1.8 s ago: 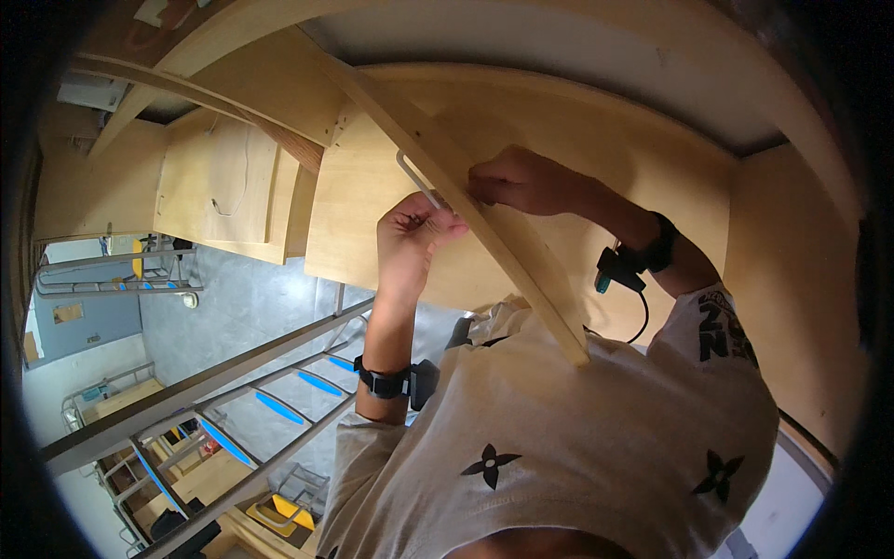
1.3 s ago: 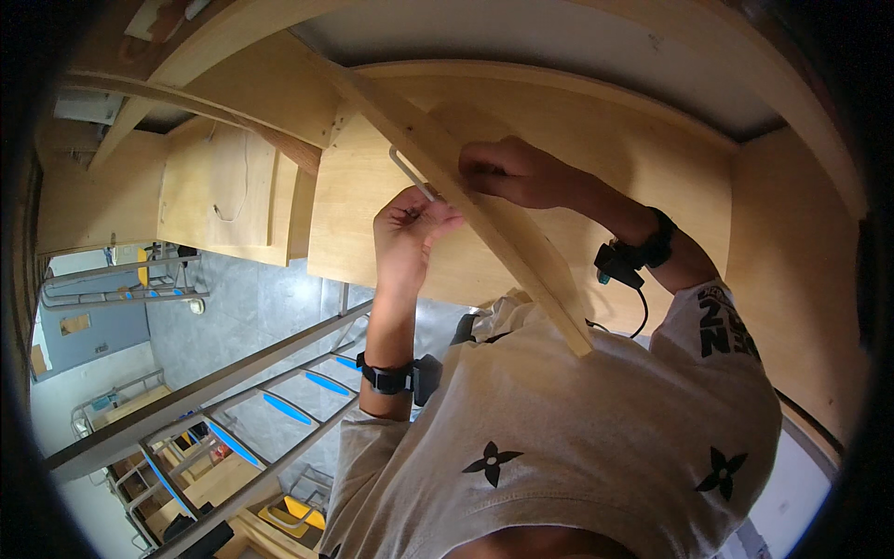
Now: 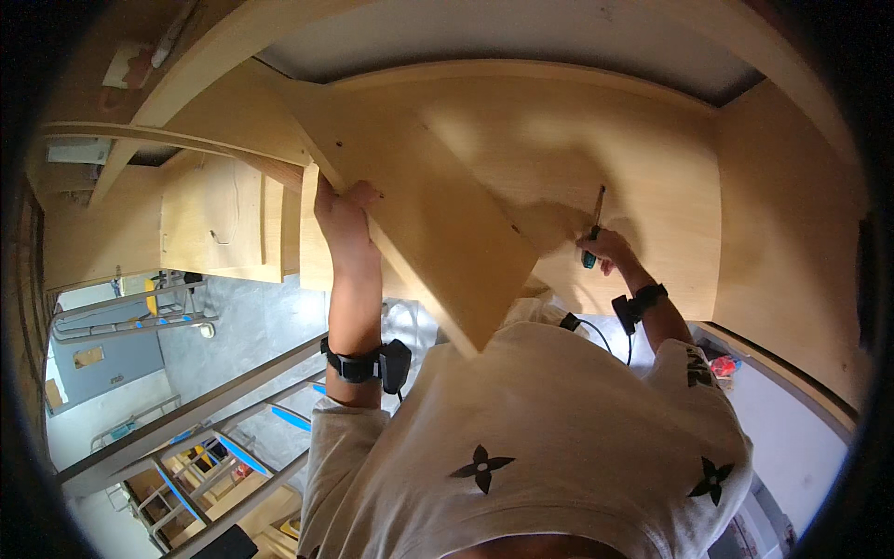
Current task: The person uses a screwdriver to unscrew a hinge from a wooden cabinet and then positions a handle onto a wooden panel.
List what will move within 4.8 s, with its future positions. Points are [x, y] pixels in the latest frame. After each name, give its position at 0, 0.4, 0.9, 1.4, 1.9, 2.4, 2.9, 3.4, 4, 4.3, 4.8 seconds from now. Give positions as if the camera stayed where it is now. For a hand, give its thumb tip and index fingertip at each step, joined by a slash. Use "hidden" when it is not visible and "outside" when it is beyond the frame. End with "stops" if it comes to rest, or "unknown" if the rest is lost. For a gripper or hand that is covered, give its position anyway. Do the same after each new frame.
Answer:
wooden cabinet door panel with metal handle: [416, 212] [359, 237] [348, 235] stops
green-handled screwdriver: [594, 235] [554, 204] [411, 152] [389, 164] [377, 156] [390, 144] [385, 144] [380, 143] [376, 148] stops
left hand: [367, 187]/[343, 149] [315, 221]/[308, 168] [306, 217]/[293, 170] [310, 186]/[297, 170] [302, 187]/[289, 172] [308, 181]/[299, 174] [305, 181]/[296, 174] [306, 184]/[294, 170] [300, 187]/[291, 173] [300, 190]/[289, 169] [306, 190]/[294, 174]
right hand: [578, 245]/[595, 255] [570, 223]/[576, 219] [454, 162]/[427, 138] [430, 173]/[400, 151] [414, 155]/[386, 125] [440, 135]/[435, 108] [433, 137]/[430, 101] [427, 135]/[420, 100] [421, 141]/[418, 107] [416, 139]/[411, 98] [413, 140]/[406, 104]

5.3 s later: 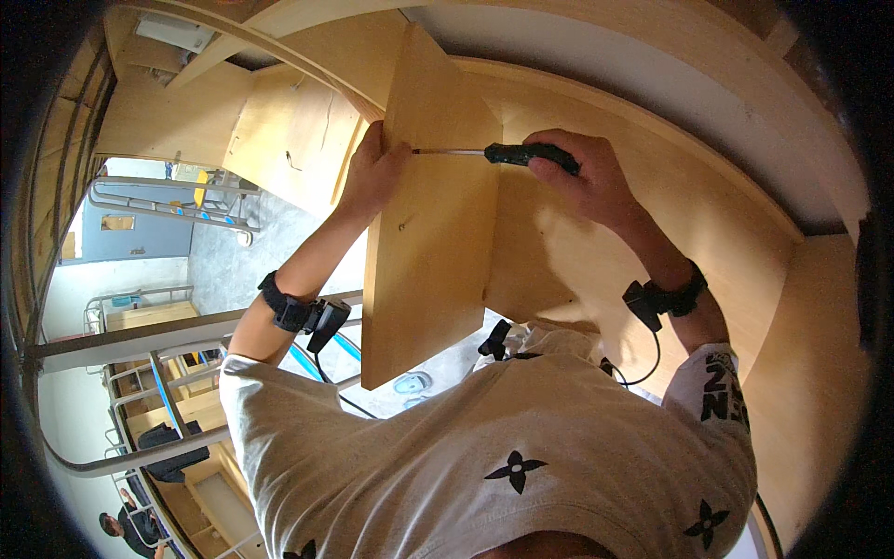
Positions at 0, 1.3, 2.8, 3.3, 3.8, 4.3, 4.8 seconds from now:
wooden cabinet door panel with metal handle: [432, 208] [428, 207] [414, 238] [411, 240] [410, 233] stops
green-handled screwdriver: [496, 154] [477, 145] [475, 235] [464, 241] [472, 229] [479, 220] [468, 221]
left hand: [407, 147]/[403, 129] [395, 125]/[402, 130] [396, 245]/[400, 199] [393, 245]/[398, 224] [386, 237]/[379, 205] [392, 235]/[374, 236] [391, 230]/[374, 233]
right hand: [540, 170]/[531, 139] [513, 160]/[483, 135] [508, 248]/[481, 223] [504, 243]/[465, 224] [514, 236]/[504, 207] [537, 214]/[535, 192] [525, 210]/[534, 175]

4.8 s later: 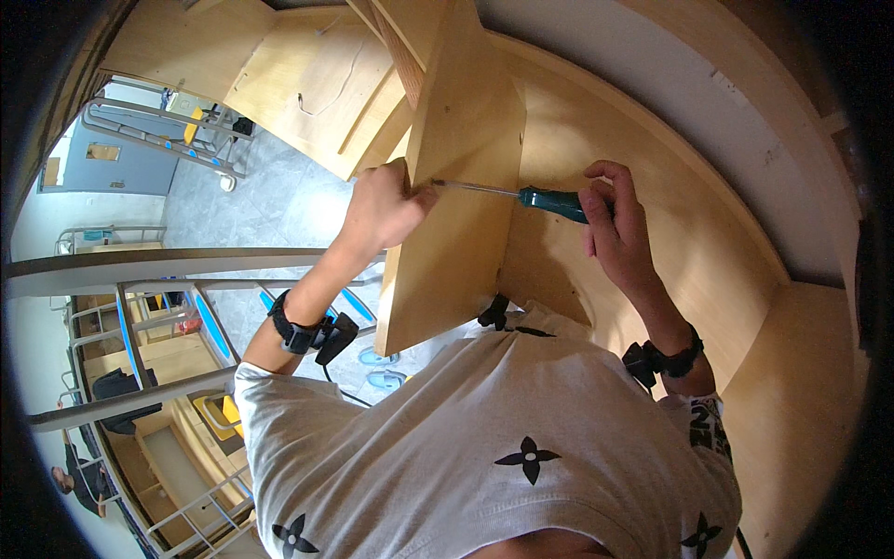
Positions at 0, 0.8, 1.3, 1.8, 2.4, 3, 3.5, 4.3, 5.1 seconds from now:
wooden cabinet door panel with metal handle: [455, 193] [454, 195] [455, 195] [454, 196] [451, 196] [452, 199] [457, 199] [450, 193] [407, 185]
green-handled screwdriver: [522, 196] [523, 201] [524, 198] [523, 199] [515, 196] [509, 206] [514, 206] [516, 206] [628, 254]
left hand: [433, 188]/[408, 188] [428, 191]/[403, 192] [432, 192]/[408, 190] [425, 194]/[402, 196] [423, 195]/[398, 197] [422, 199]/[402, 199] [430, 201]/[407, 201] [421, 203]/[399, 201] [341, 178]/[348, 151]
right hand: [583, 198]/[596, 168] [571, 216]/[580, 177] [570, 215]/[584, 172] [571, 212]/[588, 170] [549, 206]/[538, 182] [539, 220]/[510, 189] [548, 224]/[510, 200] [528, 210]/[506, 203] [635, 273]/[644, 260]

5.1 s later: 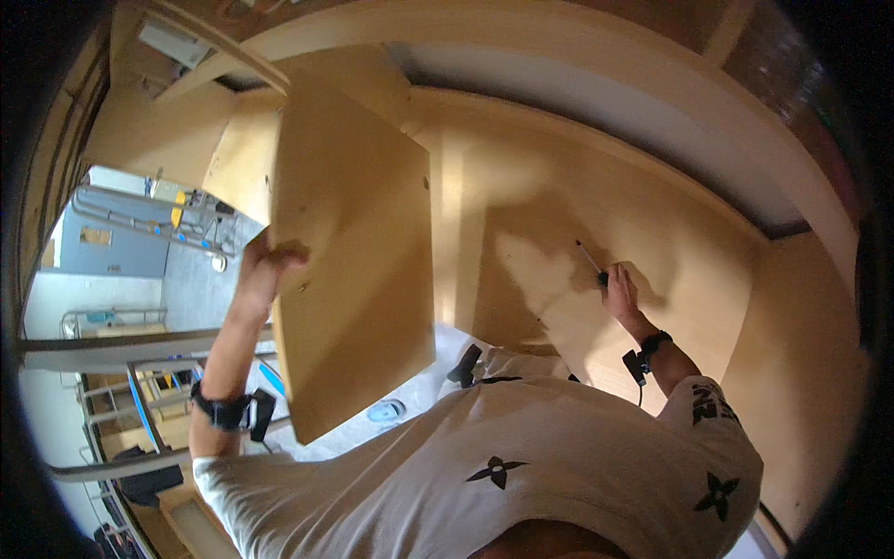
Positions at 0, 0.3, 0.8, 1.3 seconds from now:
wooden cabinet door panel with metal handle: [352, 254] [302, 334] [305, 345] [322, 363]
left hand: [296, 259]/[299, 234] [262, 370]/[259, 348] [296, 416]/[288, 393] [318, 433]/[309, 416]
right hand: [606, 284]/[611, 269] [573, 233]/[576, 215] [405, 141]/[411, 124] [402, 161]/[396, 152]

